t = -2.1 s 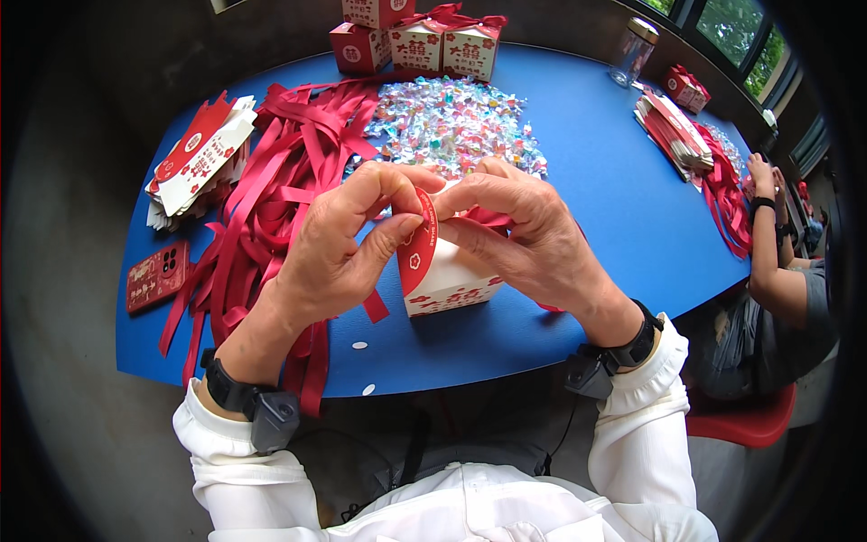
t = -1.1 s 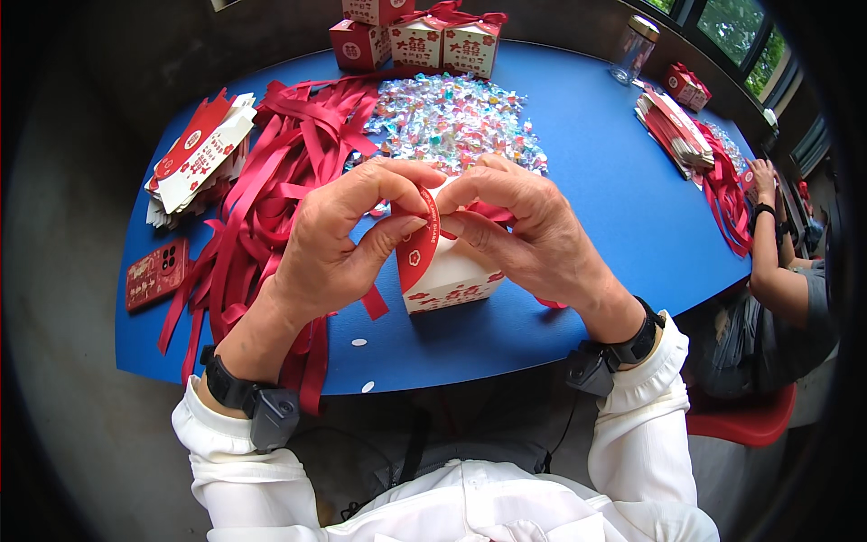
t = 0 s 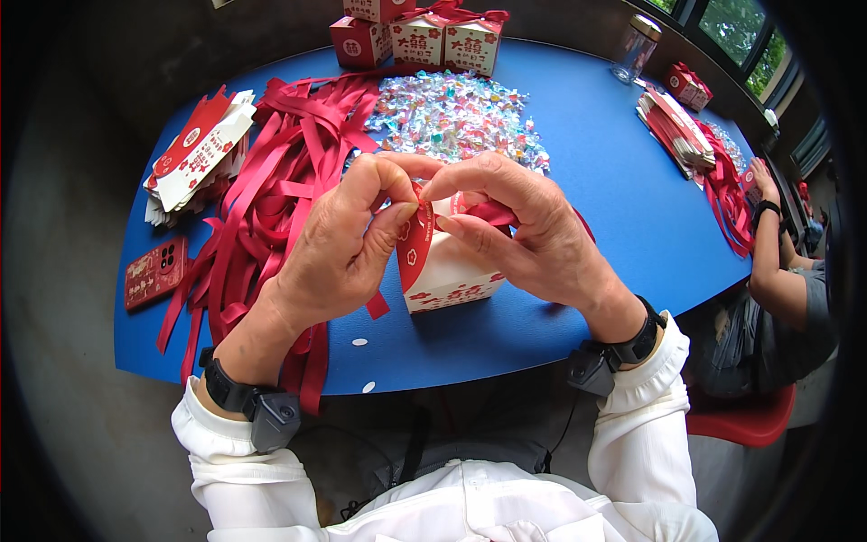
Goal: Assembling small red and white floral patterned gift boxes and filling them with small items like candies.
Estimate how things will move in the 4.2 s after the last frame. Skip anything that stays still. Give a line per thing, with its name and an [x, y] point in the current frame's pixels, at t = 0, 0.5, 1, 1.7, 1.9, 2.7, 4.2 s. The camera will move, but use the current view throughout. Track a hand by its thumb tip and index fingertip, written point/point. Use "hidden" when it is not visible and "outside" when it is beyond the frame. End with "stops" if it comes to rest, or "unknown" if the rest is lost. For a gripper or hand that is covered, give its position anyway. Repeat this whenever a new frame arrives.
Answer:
red and white floral gift box: [447, 259] [446, 258] [446, 260] [444, 258] [445, 260] [445, 257] [447, 231]
red satin ribbon: [485, 213] [486, 213] [476, 215] [469, 217] [467, 218] [435, 223] [421, 196]
left hand: [407, 200]/[406, 196] [404, 198]/[404, 194] [418, 219]/[410, 210] [432, 236]/[417, 214] [433, 237]/[422, 222] [410, 211]/[404, 206] [385, 183]/[384, 180]
right hand: [447, 225]/[435, 195] [460, 215]/[445, 199] [446, 228]/[442, 205] [448, 230]/[443, 215] [450, 237]/[444, 217] [430, 258]/[440, 214] [425, 235]/[434, 185]

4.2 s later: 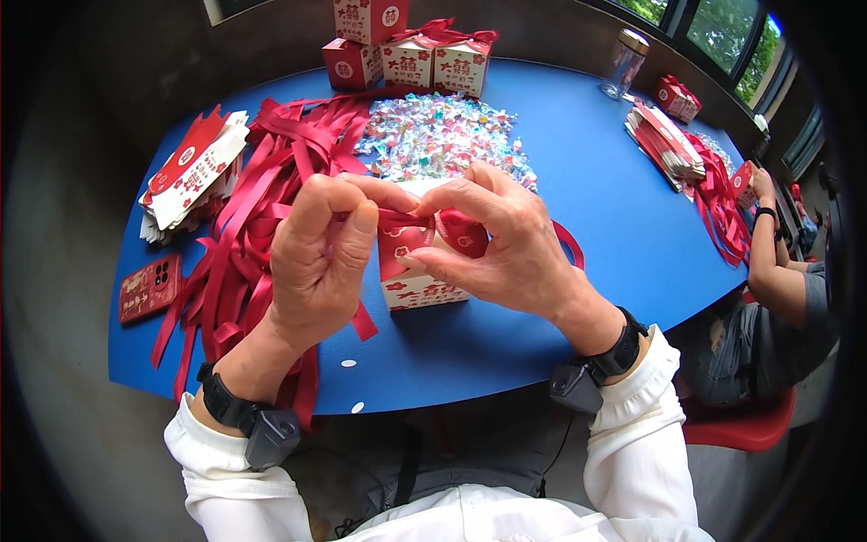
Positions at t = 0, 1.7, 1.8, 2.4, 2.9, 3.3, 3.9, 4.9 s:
red satin ribbon: [404, 220] [385, 213] [386, 214] [413, 228] [434, 222] [435, 226] [450, 216] [398, 211]
left hand: [367, 207]/[367, 204] [263, 146]/[275, 165] [260, 145]/[272, 164] [379, 226]/[354, 218] [408, 196]/[418, 230] [422, 211]/[432, 236] [376, 171]/[407, 203] [351, 176]/[367, 138]
right hand: [408, 257]/[417, 208] [419, 256]/[419, 208] [418, 254]/[417, 207] [421, 260]/[420, 212] [428, 266]/[425, 216] [449, 229]/[434, 216] [435, 253]/[433, 215] [430, 251]/[431, 216]

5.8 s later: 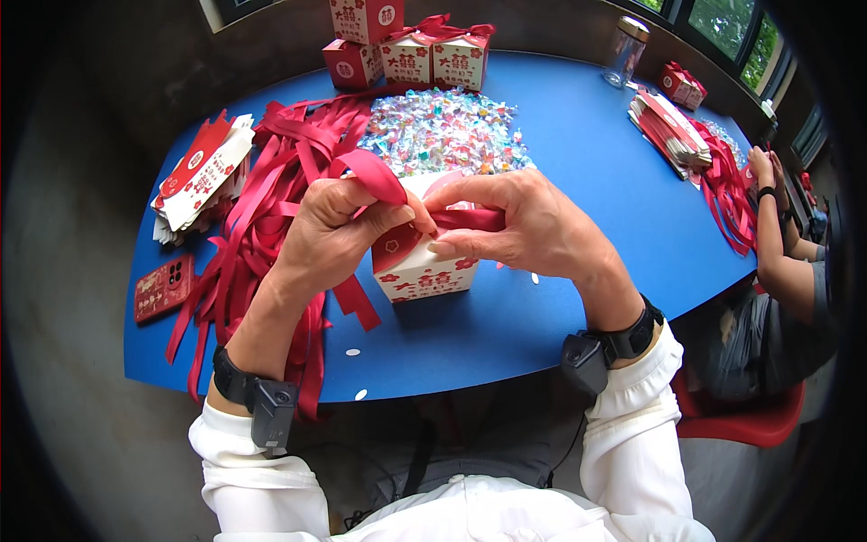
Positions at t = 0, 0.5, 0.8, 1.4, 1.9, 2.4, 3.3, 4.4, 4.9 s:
red satin ribbon: [393, 190] [415, 197] [404, 192] [416, 185] [438, 156] [408, 176] [413, 165] [447, 198] [438, 222]
left hand: [404, 208]/[417, 213] [409, 195]/[421, 203] [400, 195]/[416, 198] [417, 194]/[426, 203] [422, 195]/[438, 199] [404, 183]/[429, 184] [411, 181]/[430, 186] [426, 205]/[446, 219] [427, 222]/[426, 226]
right hand: [434, 243]/[429, 210] [468, 187]/[461, 182] [433, 252]/[424, 216] [434, 242]/[429, 210] [458, 189]/[444, 178] [446, 198]/[420, 179] [438, 209]/[436, 206] [453, 221]/[416, 169] [440, 246]/[426, 232]

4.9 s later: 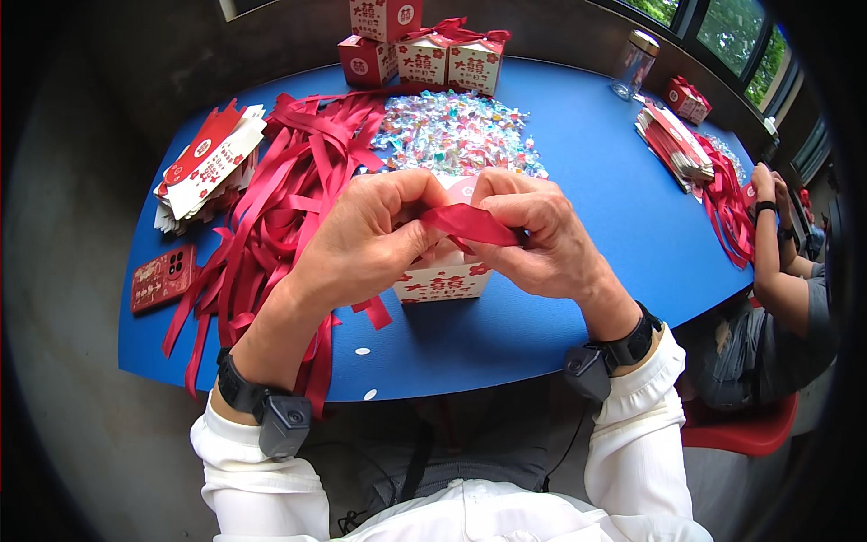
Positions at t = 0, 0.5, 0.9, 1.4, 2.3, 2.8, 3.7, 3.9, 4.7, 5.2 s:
red satin ribbon: [463, 221] [460, 217] [461, 215] [463, 211] [463, 220] [459, 224] [449, 215] [443, 212] [444, 207] [446, 196]
left hand: [453, 220]/[451, 224] [442, 217]/[447, 211] [437, 218]/[444, 206] [426, 214]/[446, 196] [440, 198]/[441, 184] [429, 198]/[437, 181] [437, 205]/[443, 188] [443, 208]/[448, 191] [443, 210]/[442, 193] [440, 204]/[431, 189]
right hand: [464, 245]/[451, 230] [465, 241]/[453, 233] [456, 227]/[451, 202] [455, 230]/[466, 206] [448, 223]/[449, 190] [454, 216]/[448, 194] [468, 191]/[475, 196] [487, 175]/[487, 183] [482, 181]/[489, 196] [498, 169]/[505, 231]

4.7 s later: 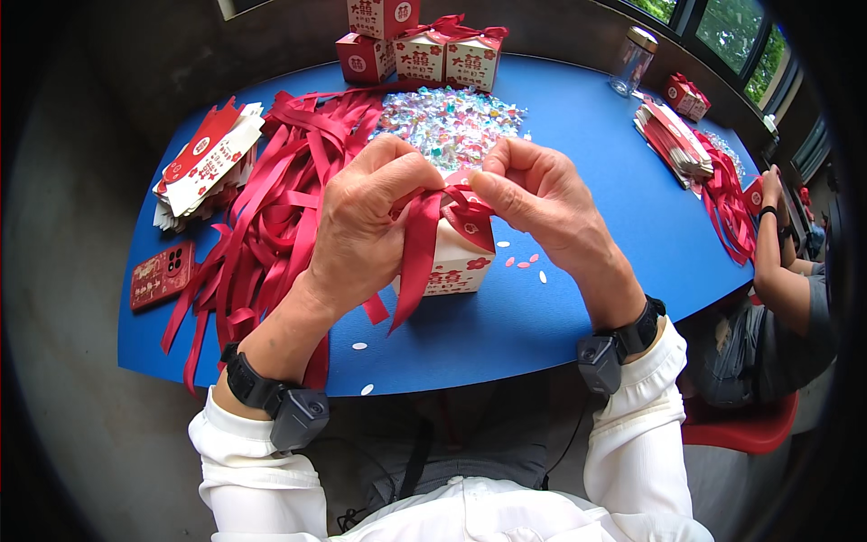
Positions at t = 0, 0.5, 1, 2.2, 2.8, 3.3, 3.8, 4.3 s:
left hand: [438, 203]/[436, 186] [434, 196]/[426, 181] [434, 199]/[423, 190] [389, 215]/[367, 202] [380, 223]/[357, 214] [383, 174]/[384, 183] [405, 213]/[393, 210] [414, 213]/[394, 211]
right hand: [476, 172]/[484, 188] [492, 160]/[500, 222] [510, 140]/[485, 196] [467, 172]/[456, 193] [462, 170]/[457, 194] [482, 152]/[469, 183] [502, 133]/[484, 136] [505, 182]/[473, 177]

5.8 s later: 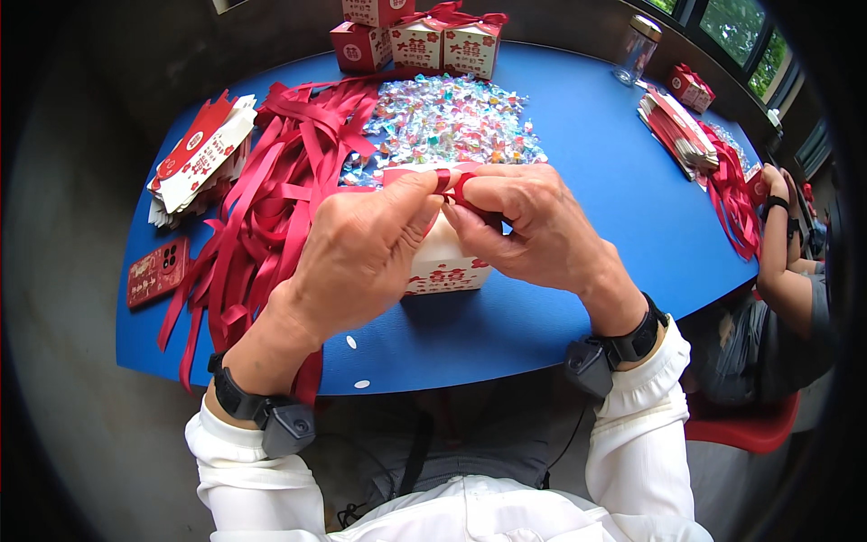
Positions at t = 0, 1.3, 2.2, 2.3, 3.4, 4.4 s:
red satin ribbon: [451, 187] [442, 208] [449, 198] [449, 198] [454, 204] [444, 209]
left hand: [433, 200]/[439, 184] [428, 211]/[422, 190] [428, 218]/[417, 203] [426, 218]/[416, 203] [424, 222]/[419, 208] [425, 219]/[420, 208]
right hand: [453, 212]/[478, 219] [454, 181]/[478, 217] [486, 160]/[465, 130] [487, 164]/[466, 131] [494, 148]/[506, 174] [485, 196]/[441, 198]

